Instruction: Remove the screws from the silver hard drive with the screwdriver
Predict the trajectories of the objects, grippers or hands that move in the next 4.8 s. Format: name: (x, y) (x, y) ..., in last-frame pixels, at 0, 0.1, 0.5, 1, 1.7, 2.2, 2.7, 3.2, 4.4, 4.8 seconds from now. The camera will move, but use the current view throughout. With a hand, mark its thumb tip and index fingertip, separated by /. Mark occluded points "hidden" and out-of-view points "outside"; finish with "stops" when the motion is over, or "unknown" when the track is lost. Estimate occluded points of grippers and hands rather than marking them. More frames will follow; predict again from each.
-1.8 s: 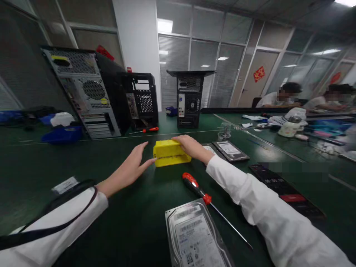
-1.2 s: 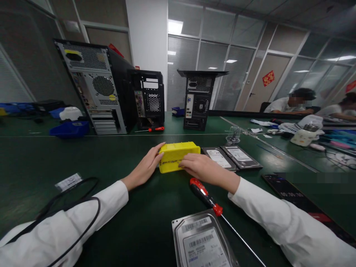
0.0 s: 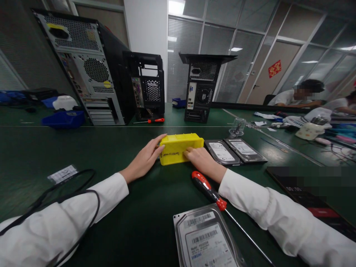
left hand: (163, 146)/(166, 135) (163, 146)/(166, 135) (163, 146)/(166, 135) (161, 145)/(164, 133) (160, 216)/(167, 200) (167, 222)/(174, 201) (165, 223)/(174, 200) (165, 225)/(174, 200) (169, 231)/(176, 194) (168, 229)/(176, 194)
right hand: (187, 162)/(186, 156) (186, 162)/(186, 156) (185, 161)/(185, 155) (175, 197)/(167, 199) (176, 220)/(165, 226) (176, 219)/(166, 222) (179, 216)/(166, 224) (183, 221)/(172, 232) (180, 230)/(167, 224) (192, 221)/(167, 205)

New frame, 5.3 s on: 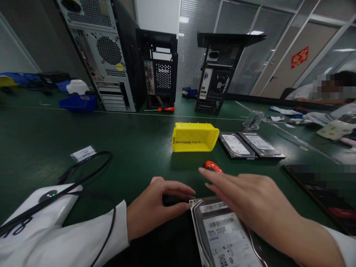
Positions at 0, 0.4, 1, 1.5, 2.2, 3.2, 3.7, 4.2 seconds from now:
red and black screwdriver: (213, 168) (233, 191) (234, 97) (219, 130) (217, 132) (231, 132) (225, 129) (223, 132)
right hand: (218, 190)/(202, 174) (216, 179)/(221, 175) (232, 99)/(254, 35) (216, 133)/(229, 90) (210, 137)/(229, 91) (229, 137)/(209, 98) (214, 133)/(215, 79) (208, 105)/(210, 93)

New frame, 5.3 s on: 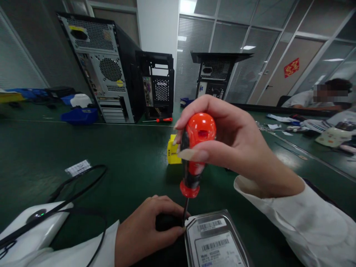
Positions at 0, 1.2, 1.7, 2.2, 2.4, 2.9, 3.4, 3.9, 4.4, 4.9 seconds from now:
red and black screwdriver: (195, 166) (197, 160) (205, 158) (204, 168) (194, 169) (191, 165) (197, 165) (204, 167) stops
right hand: (183, 154)/(181, 136) (199, 123)/(179, 120) (210, 104)/(196, 125) (189, 135)/(186, 125) (194, 122)/(169, 128) (188, 126)/(169, 127) (194, 129)/(165, 111) (183, 151)/(192, 124) (186, 152)/(184, 128) (184, 148)/(187, 126)

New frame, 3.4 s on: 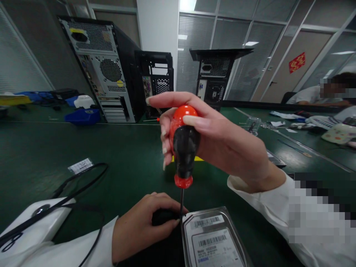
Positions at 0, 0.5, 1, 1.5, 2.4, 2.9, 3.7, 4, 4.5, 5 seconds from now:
red and black screwdriver: (185, 157) (191, 159) (189, 160) (191, 158) (189, 158) (195, 161) (195, 161) (184, 158) (181, 158) (186, 158)
left hand: (177, 224)/(189, 215) (179, 224)/(188, 215) (179, 223)/(189, 214) (179, 224)/(189, 215) (178, 223)/(189, 216) (179, 224)/(189, 216) (179, 224)/(188, 217) (191, 241)/(194, 214) stops
right hand: (181, 122)/(152, 104) (170, 143)/(180, 117) (172, 144)/(172, 121) (172, 141)/(177, 120) (182, 114)/(166, 119) (173, 138)/(180, 125) (172, 135)/(185, 126) (177, 126)/(162, 124) (183, 114)/(155, 117) (182, 114)/(164, 118)

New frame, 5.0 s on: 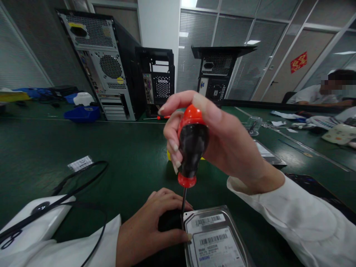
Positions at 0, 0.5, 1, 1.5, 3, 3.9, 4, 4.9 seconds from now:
right hand: (186, 109)/(167, 114) (185, 119)/(180, 115) (173, 141)/(185, 121) (179, 129)/(177, 124) (183, 134)/(174, 115) (188, 120)/(169, 124) unknown

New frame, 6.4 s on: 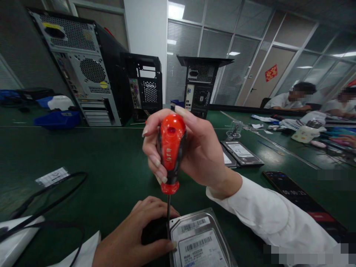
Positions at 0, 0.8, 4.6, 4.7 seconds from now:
silver hard drive: (200, 245) (199, 245) (180, 219) (180, 217)
left hand: (176, 248)/(180, 222) outside/(182, 221) (167, 209)/(168, 193) (167, 211)/(168, 193)

